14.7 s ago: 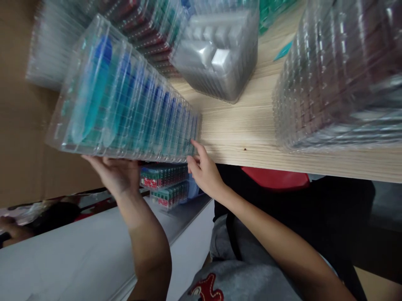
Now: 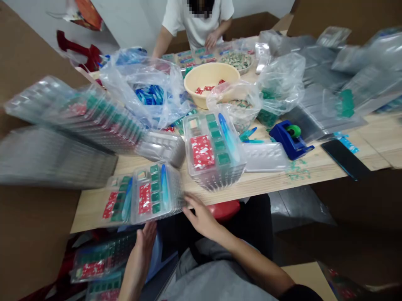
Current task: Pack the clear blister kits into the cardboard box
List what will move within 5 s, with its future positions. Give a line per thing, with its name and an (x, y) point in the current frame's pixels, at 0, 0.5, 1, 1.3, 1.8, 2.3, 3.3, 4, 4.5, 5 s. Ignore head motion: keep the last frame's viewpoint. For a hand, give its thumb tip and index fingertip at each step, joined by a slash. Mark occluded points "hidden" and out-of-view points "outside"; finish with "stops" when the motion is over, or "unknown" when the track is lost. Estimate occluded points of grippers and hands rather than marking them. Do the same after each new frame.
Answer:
stack of clear blister kits: (156, 192) (156, 192) (156, 192) (157, 187) (155, 189) (140, 190) (125, 195) stops
clear blister kit with blue pen: hidden hidden hidden hidden (143, 191) (94, 200) (173, 189) (169, 188) hidden hidden
clear blister kit with blue pen: hidden hidden hidden hidden hidden hidden hidden (130, 191) (175, 187) (168, 189)
clear blister kit with blue pen: hidden hidden hidden hidden hidden hidden hidden hidden (131, 193) (119, 191)
right hand: (185, 206)/(180, 196) (249, 211)/(237, 205) (200, 217)/(192, 205) (167, 198)/(173, 181) (161, 203)/(174, 181) (137, 205)/(158, 186) (176, 193)/(185, 179) (131, 189)/(146, 175) (177, 186)/(190, 174) (162, 189)/(165, 178)

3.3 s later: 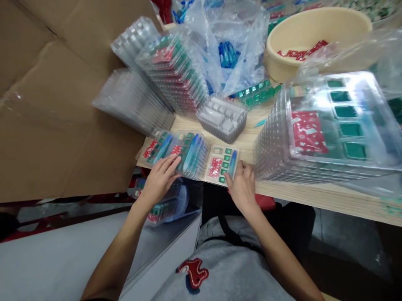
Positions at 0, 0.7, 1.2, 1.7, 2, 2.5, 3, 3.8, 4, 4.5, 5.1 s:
clear blister kit with blue pen: hidden (189, 153) (223, 165) (220, 164) (223, 164) hidden hidden hidden hidden hidden hidden
clear blister kit with blue pen: hidden hidden (187, 155) (179, 150) (182, 152) (223, 162) (219, 163) hidden hidden hidden hidden
clear blister kit with blue pen: hidden hidden hidden hidden hidden hidden (185, 154) (206, 158) (222, 160) (220, 162) hidden
clear blister kit with blue pen: hidden hidden hidden hidden hidden hidden hidden hidden hidden (182, 154) (215, 161)
left hand: (179, 175)/(181, 156) (185, 175)/(191, 167) (182, 176)/(183, 158) (174, 168)/(176, 153) (176, 172)/(178, 158) (187, 180)/(185, 160) (179, 174)/(181, 157) (199, 185)/(200, 170) (198, 183)/(193, 162) (180, 173)/(181, 158) (210, 186)/(211, 169)
right hand: (225, 171)/(235, 160) (193, 152)/(202, 144) (231, 165)/(241, 158) (217, 162)/(219, 153) (184, 150)/(194, 143) (224, 166)/(235, 156) (221, 168)/(236, 158) (212, 164)/(216, 154) (226, 163)/(240, 151) (227, 166)/(236, 151) (222, 163)/(232, 146)

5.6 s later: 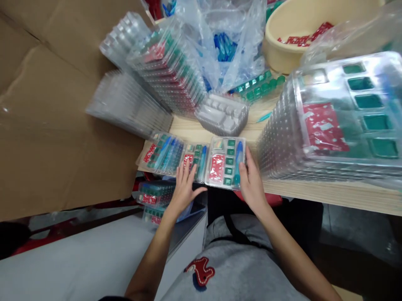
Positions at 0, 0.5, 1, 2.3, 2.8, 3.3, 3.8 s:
stack of clear blister kits: (195, 162) (195, 162) (195, 162) (225, 160) (224, 161) (225, 163) (229, 162)
clear blister kit with blue pen: hidden hidden hidden (197, 160) (196, 167) (187, 160) (228, 161)
left hand: (206, 188)/(198, 166) (188, 186)/(190, 169) (188, 185)/(193, 170) (218, 189)/(224, 175) (190, 184)/(195, 173) (183, 178)/(182, 168) (210, 177)/(205, 154)
right hand: (241, 163)/(245, 145) (234, 165)/(245, 147) (230, 188)/(231, 171) (236, 173)/(243, 150) (233, 176)/(237, 155) (239, 174)/(241, 154) (234, 170)/(243, 151)

